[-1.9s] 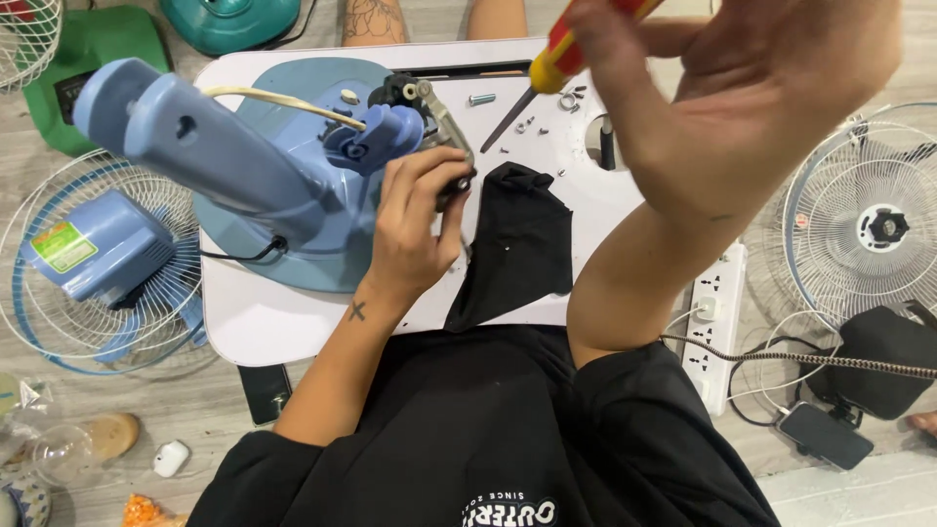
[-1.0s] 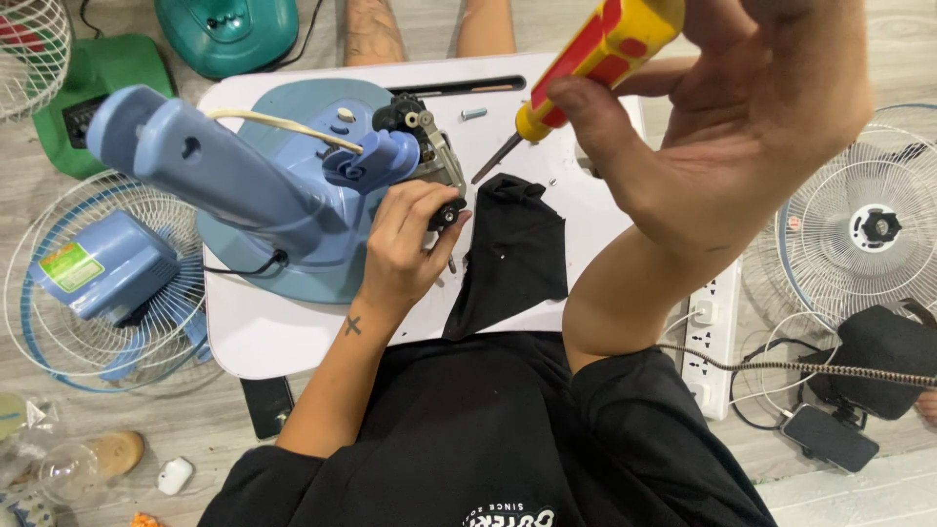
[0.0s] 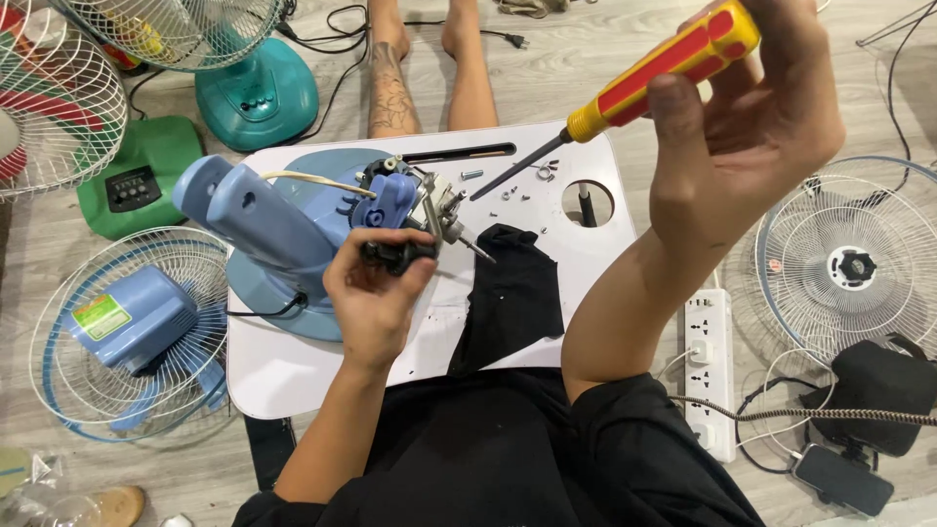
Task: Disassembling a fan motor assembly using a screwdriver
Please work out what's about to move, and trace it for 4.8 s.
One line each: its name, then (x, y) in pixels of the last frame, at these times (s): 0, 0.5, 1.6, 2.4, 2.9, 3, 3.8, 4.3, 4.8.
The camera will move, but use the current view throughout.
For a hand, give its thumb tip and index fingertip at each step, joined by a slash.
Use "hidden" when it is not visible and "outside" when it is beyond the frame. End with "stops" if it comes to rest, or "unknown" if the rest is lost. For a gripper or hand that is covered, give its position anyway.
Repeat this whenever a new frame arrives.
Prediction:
red and yellow screwdriver: (600, 114) (603, 73) (651, 78) (628, 88) (628, 95) (628, 92) (637, 92) (639, 109) (627, 120)
black plastic gear part with metal link arm: (400, 253) (380, 190) (388, 183) (391, 184) (386, 183) (386, 181) (385, 192) (377, 188) (376, 186)
left hand: (432, 270)/(404, 242) (402, 205)/(356, 165) (394, 201)/(362, 183) (393, 202)/(377, 173) (387, 201)/(364, 183) (385, 200)/(365, 180) (385, 214)/(361, 184) (379, 207)/(348, 174) (373, 207)/(346, 179)
right hand: (665, 67)/outside (704, 52)/outside (744, 59)/outside (727, 66)/outside (752, 71)/outside (752, 77)/outside (736, 87)/(823, 8) (715, 110)/(806, 31) (769, 115)/(800, 64)

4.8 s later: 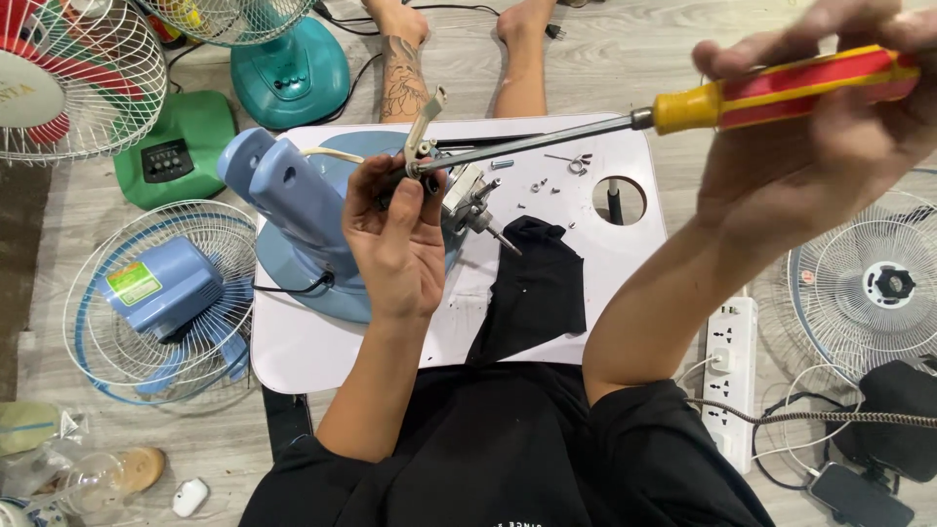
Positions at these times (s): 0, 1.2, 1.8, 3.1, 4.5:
red and yellow screwdriver: (685, 110) (704, 131) (716, 161) (691, 92) (694, 117)
black plastic gear part with metal link arm: (413, 167) (432, 194) (445, 198) (417, 196) (412, 204)
left hand: (409, 188)/(384, 158) (438, 200)/(430, 185) (447, 205)/(445, 192) (423, 202)/(417, 189) (416, 210)/(414, 200)
right hand: (844, 111)/(892, 55) outside/(880, 117) outside/(888, 173) (861, 76)/(853, 50) (847, 115)/(847, 42)

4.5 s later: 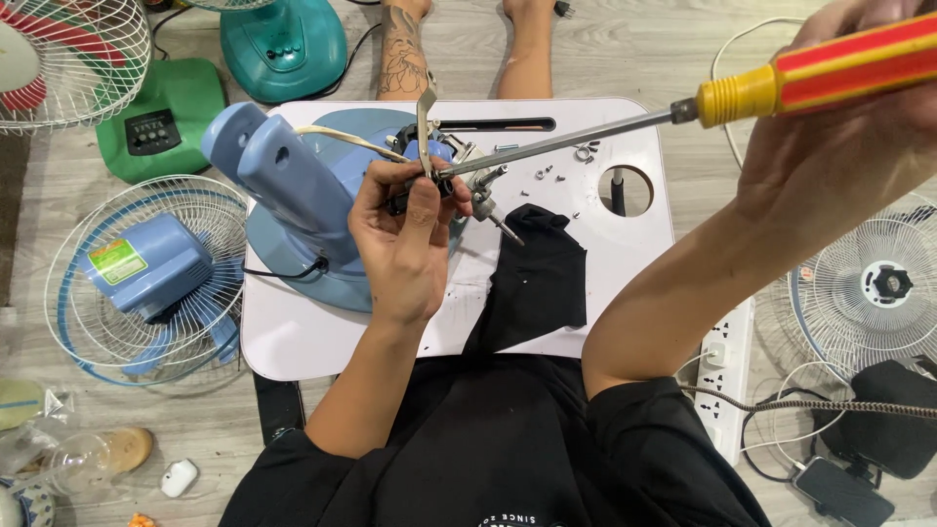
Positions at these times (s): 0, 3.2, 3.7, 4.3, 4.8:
red and yellow screwdriver: (732, 98) (729, 73) (671, 87) (657, 93) (684, 111)
black plastic gear part with metal link arm: (423, 181) (390, 178) (406, 184) (401, 189) (425, 190)
left hand: (428, 189)/(425, 178) (375, 190)/(356, 173) (397, 198)/(382, 179) (393, 198)/(384, 183) (432, 199)/(418, 187)
right hand: (904, 103)/(916, 20) (861, 85)/(936, 59) (833, 87)/(900, 60) (820, 118)/(886, 50) (748, 86)/(921, 50)

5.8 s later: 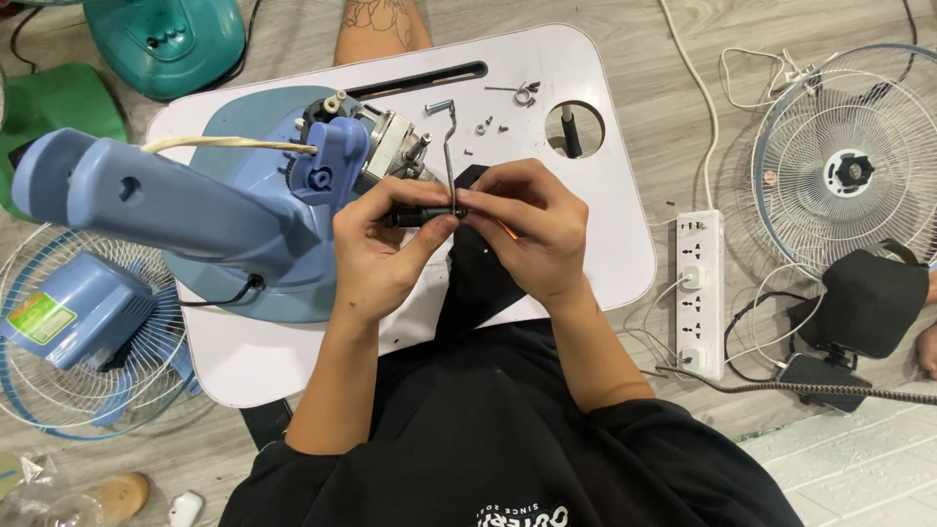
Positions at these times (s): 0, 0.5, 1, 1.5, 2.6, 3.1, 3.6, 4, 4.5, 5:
black plastic gear part with metal link arm: (429, 215) (422, 215) (404, 213) (422, 219) (410, 219) (413, 219) (424, 213) (435, 227) (450, 263) (436, 288)
small silver screw: hidden hidden (525, 166) (525, 169) (521, 167) hidden hidden hidden (545, 78) (545, 78)
left hand: (465, 220)/(449, 205) (458, 212)/(450, 204) (441, 203)/(432, 195) (461, 216)/(449, 206) (450, 217)/(438, 206) (453, 218)/(441, 208) (452, 222)/(441, 202) (455, 238)/(452, 220) (442, 254)/(451, 259) (438, 266)/(443, 283)
right hand: (461, 207)/(460, 194) (459, 206)/(459, 209) (535, 158)/(548, 157) (533, 180)/(531, 176) (533, 174)/(533, 169) (526, 170)/(524, 165) (565, 84)/(560, 76) (509, 109)/(517, 66) (484, 265)/(487, 260) (472, 286)/(473, 283)

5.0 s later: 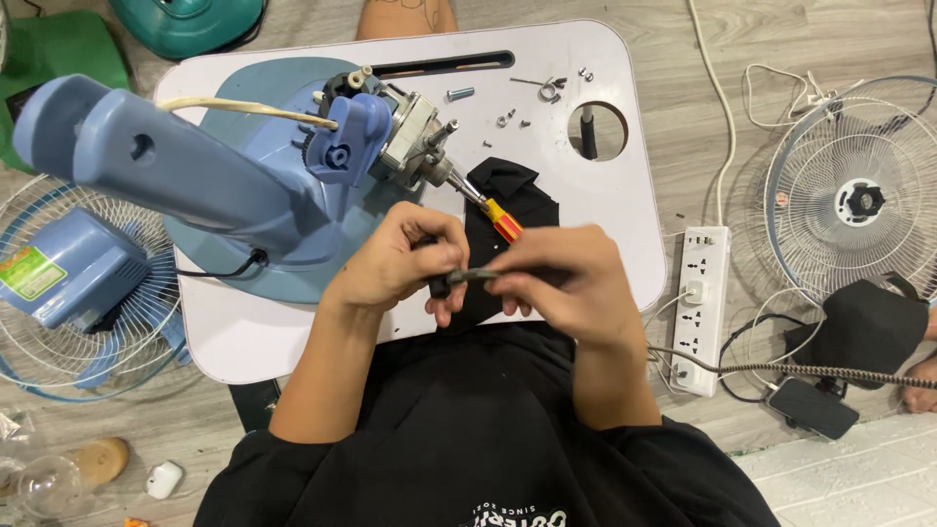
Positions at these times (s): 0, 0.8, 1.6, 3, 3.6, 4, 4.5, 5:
red and yellow screwdriver: (492, 209) (492, 209) (492, 209) (492, 209) (505, 196) stops
black plastic gear part with metal link arm: (454, 278) (466, 277) (467, 278) (525, 203) (524, 178) (524, 178) (484, 232) (454, 263)
black cloth: (512, 234) (512, 234) (512, 234) (495, 254) (492, 260) (435, 284) (443, 262) (426, 259)
left hand: (457, 256)/(459, 273) (489, 265)/(490, 277) (486, 263)/(487, 280) (476, 228)/(476, 224) (465, 252)/(466, 247) (409, 242)/(417, 236) (397, 260)/(426, 223) (403, 253)/(402, 230)
right hand: (492, 280)/(493, 276) (524, 274)/(517, 281) (500, 284)/(517, 299) (547, 214)/(560, 224) (524, 222)/(550, 208) (522, 217)/(543, 199) (502, 259)/(497, 253) (460, 283)/(472, 293)

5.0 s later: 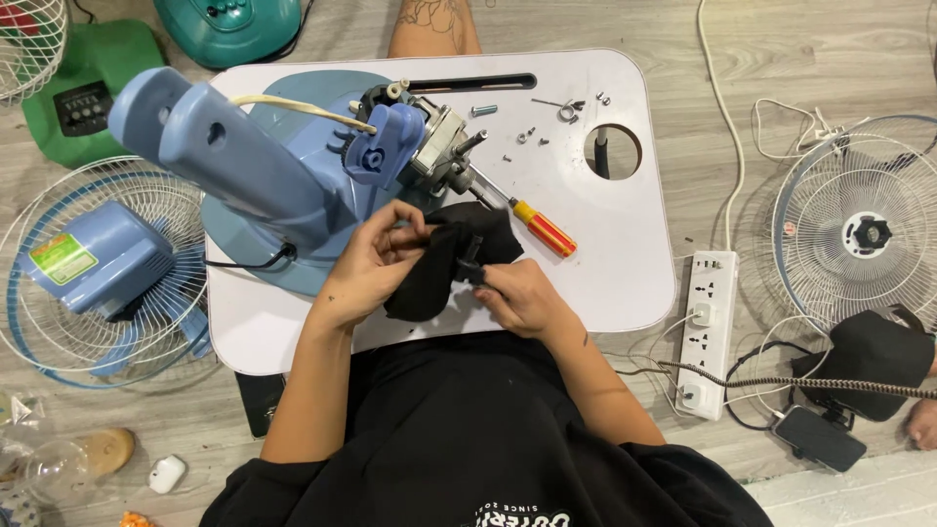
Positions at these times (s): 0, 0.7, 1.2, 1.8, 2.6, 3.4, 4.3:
black plastic gear part with metal link arm: (470, 268) (466, 278) (469, 287) (466, 288) (468, 275) (481, 254) (489, 265)
black cloth: (442, 263) (455, 282) (406, 267) (426, 273) (427, 270) (449, 272) (441, 274)
left hand: (421, 256)/(422, 234) (436, 265)/(448, 268) (414, 232)/(430, 239) (418, 275)/(419, 277) (434, 268)/(405, 277) (455, 271)/(443, 275) (440, 291)/(436, 298)
right hand: (476, 287)/(486, 298) (465, 309)/(479, 298) (484, 309)/(492, 301) (483, 306)/(490, 304) (480, 267)/(482, 253) (488, 257)/(485, 232) (477, 274)/(479, 239)

